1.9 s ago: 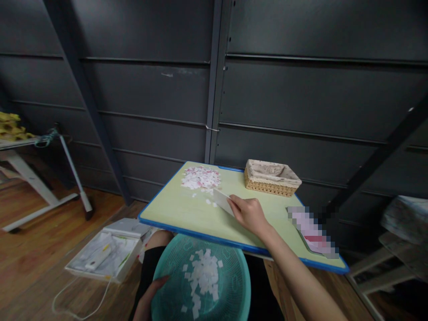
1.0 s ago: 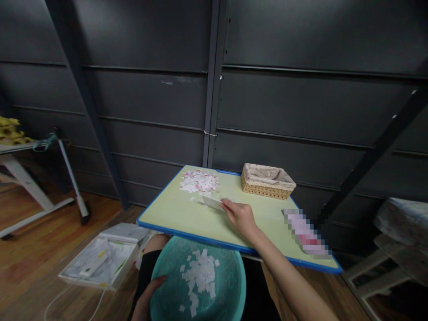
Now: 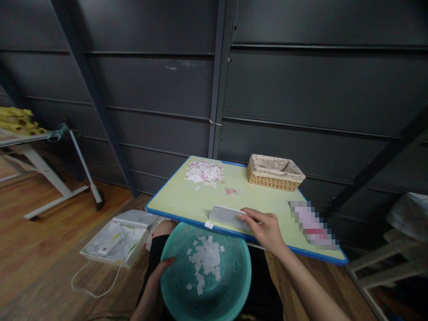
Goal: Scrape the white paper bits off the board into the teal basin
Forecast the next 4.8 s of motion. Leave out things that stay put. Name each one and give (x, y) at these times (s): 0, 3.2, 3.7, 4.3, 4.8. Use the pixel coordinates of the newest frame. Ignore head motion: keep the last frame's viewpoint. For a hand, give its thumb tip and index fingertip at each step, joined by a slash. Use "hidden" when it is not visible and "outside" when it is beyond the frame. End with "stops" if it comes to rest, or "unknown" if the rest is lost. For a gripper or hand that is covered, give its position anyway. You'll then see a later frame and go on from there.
white plastic scraper: (228, 218) (232, 189) (215, 187) (211, 209) (213, 194)
teal plastic basin: (206, 272) hidden hidden (194, 263) (194, 263)
right hand: (242, 216)/(238, 219) (241, 184)/(238, 185) (223, 186)/(220, 184) (224, 212)/(219, 213) (224, 198)/(220, 196)

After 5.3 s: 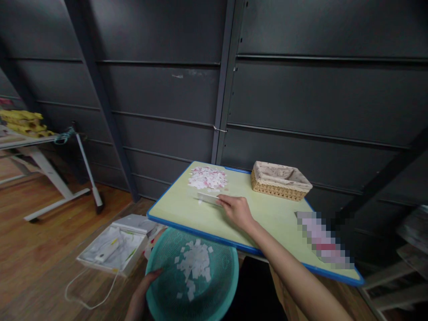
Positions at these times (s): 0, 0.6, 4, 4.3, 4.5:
white plastic scraper: (209, 199) (221, 231) (230, 196) stops
right hand: (220, 202)/(216, 200) (238, 233)/(231, 233) (237, 188)/(234, 192) stops

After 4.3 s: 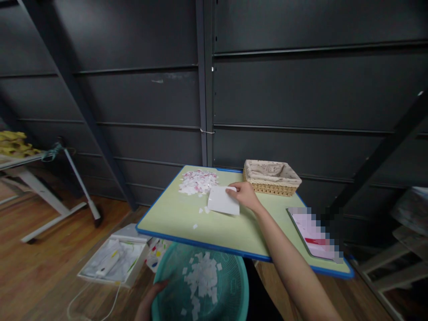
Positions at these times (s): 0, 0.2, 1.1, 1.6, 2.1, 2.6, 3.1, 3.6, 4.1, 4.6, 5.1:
white plastic scraper: (223, 201) (223, 201) (218, 202) (224, 210) (223, 213) (221, 210) (220, 216) (214, 215) (220, 184) (208, 192) (210, 190)
right hand: (228, 191)/(226, 194) (228, 192)/(227, 196) (224, 194)/(224, 197) (227, 200)/(226, 202) (225, 202)/(226, 205) (223, 200)/(222, 202) (221, 204)/(221, 206) (217, 206)/(217, 208) (229, 181)/(226, 179) (217, 192)/(214, 188) (218, 190)/(216, 186)

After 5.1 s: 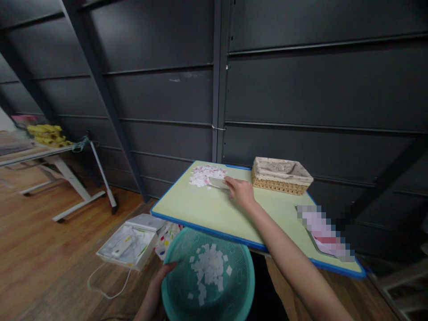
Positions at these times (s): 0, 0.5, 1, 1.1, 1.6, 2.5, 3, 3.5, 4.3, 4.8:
white plastic scraper: (219, 184) (216, 184) (215, 185) (215, 185) (223, 191) (217, 205) (217, 206) (230, 181) (226, 185) (221, 186)
right hand: (227, 184)/(224, 180) (224, 184)/(223, 181) (222, 185)/(221, 182) (222, 185)/(220, 182) (230, 186)/(226, 184) (223, 199)/(227, 201) (221, 200)/(226, 201) (239, 177)/(237, 174) (234, 182)/(231, 179) (234, 189)/(226, 184)

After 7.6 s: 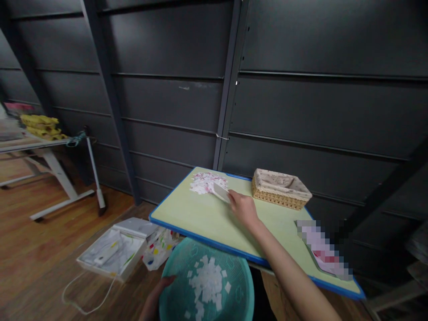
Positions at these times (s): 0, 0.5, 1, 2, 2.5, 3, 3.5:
right hand: (230, 197)/(226, 195) (221, 190)/(218, 192) (227, 187)/(225, 186) (231, 185)/(227, 183) (227, 188)/(223, 186) (231, 186)/(227, 186) (235, 187)/(232, 188)

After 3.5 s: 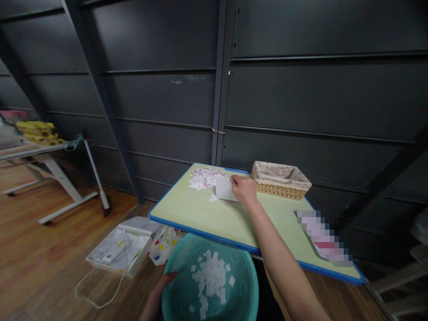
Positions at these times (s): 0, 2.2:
white plastic scraper: (226, 188) (213, 189)
right hand: (234, 181)/(231, 182) (224, 186)/(219, 183)

